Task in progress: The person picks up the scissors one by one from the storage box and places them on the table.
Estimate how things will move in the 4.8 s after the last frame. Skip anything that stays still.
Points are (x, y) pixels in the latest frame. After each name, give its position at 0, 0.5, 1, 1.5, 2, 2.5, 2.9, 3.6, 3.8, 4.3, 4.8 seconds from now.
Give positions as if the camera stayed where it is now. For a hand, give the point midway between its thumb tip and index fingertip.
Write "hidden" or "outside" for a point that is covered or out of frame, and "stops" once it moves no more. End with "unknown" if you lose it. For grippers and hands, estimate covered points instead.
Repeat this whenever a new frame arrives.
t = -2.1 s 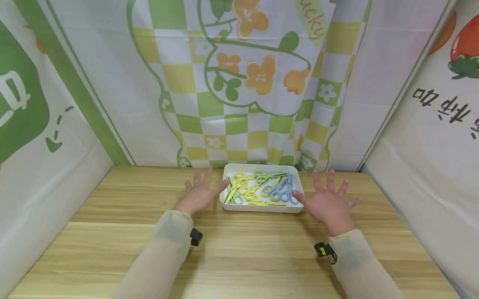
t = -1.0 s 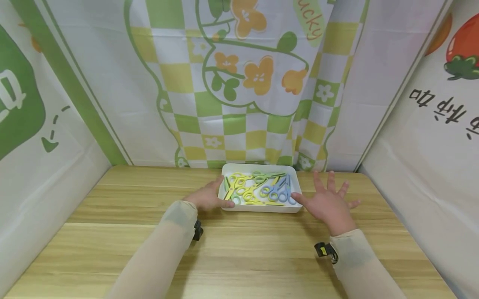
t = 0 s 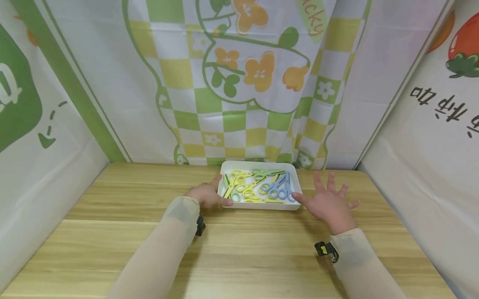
right hand: (296, 180) (296, 184) (293, 175) (288, 179) (285, 185) (286, 191) (287, 195) (288, 195) (288, 194) (289, 192) (287, 190)

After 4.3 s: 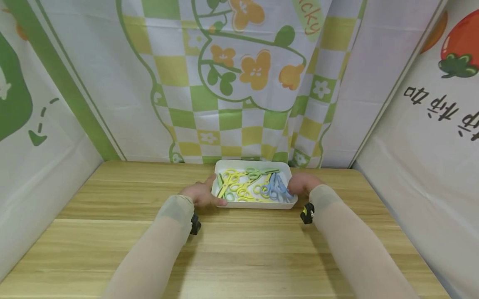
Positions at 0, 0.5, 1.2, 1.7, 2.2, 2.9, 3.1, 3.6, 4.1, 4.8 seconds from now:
blue scissors: (283, 189) (286, 183) (291, 184) (310, 190) (335, 207) (354, 222) (351, 224) (349, 229) (342, 229) (340, 234)
right hand: (285, 191) (283, 188) (284, 189) (309, 202) (333, 218) (352, 232) (349, 233) (344, 231) stops

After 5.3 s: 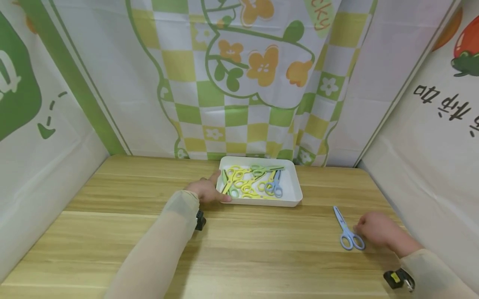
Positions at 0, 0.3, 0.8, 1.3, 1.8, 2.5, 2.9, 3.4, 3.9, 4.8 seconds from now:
right hand: (348, 229) (344, 223) (313, 183) (295, 176) (285, 178) (275, 188) (278, 191) (279, 192) stops

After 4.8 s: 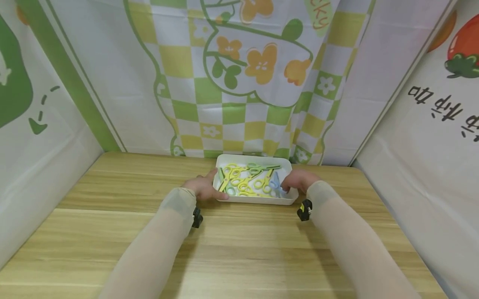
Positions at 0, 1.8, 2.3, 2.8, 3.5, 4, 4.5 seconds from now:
blue scissors: (277, 184) (313, 187) (314, 202) (314, 219) (317, 227) stops
right hand: (278, 188) (311, 196) unknown

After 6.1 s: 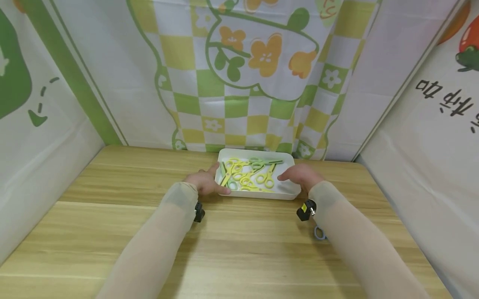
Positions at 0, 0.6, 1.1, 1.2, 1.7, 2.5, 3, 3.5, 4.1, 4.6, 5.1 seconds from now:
yellow scissors: (268, 176) (268, 176) (269, 179) (270, 180) (272, 180) (282, 176) (285, 176) (286, 175) (288, 174) (301, 167) (317, 179)
right hand: (278, 175) (268, 183) (271, 186) (273, 186) (276, 187) (284, 180) (284, 180) (285, 179) (286, 178) (298, 177) (325, 185)

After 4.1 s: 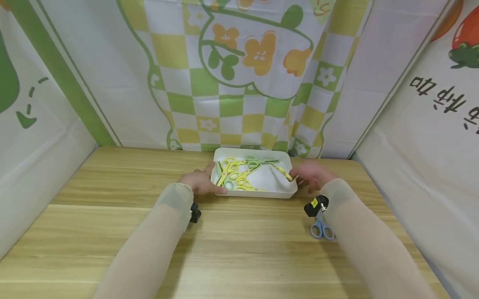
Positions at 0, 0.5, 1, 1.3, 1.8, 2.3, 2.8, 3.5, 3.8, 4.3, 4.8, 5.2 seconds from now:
yellow scissors: (284, 173) (296, 166) (313, 178) (308, 202) (297, 220) (297, 224) (297, 224) (297, 224) (297, 224) hidden hidden hidden
right hand: (282, 177) (294, 176) (321, 184) (316, 201) (307, 223) (306, 219) (298, 203) (254, 162) (248, 164) (241, 172) (242, 180) (246, 181)

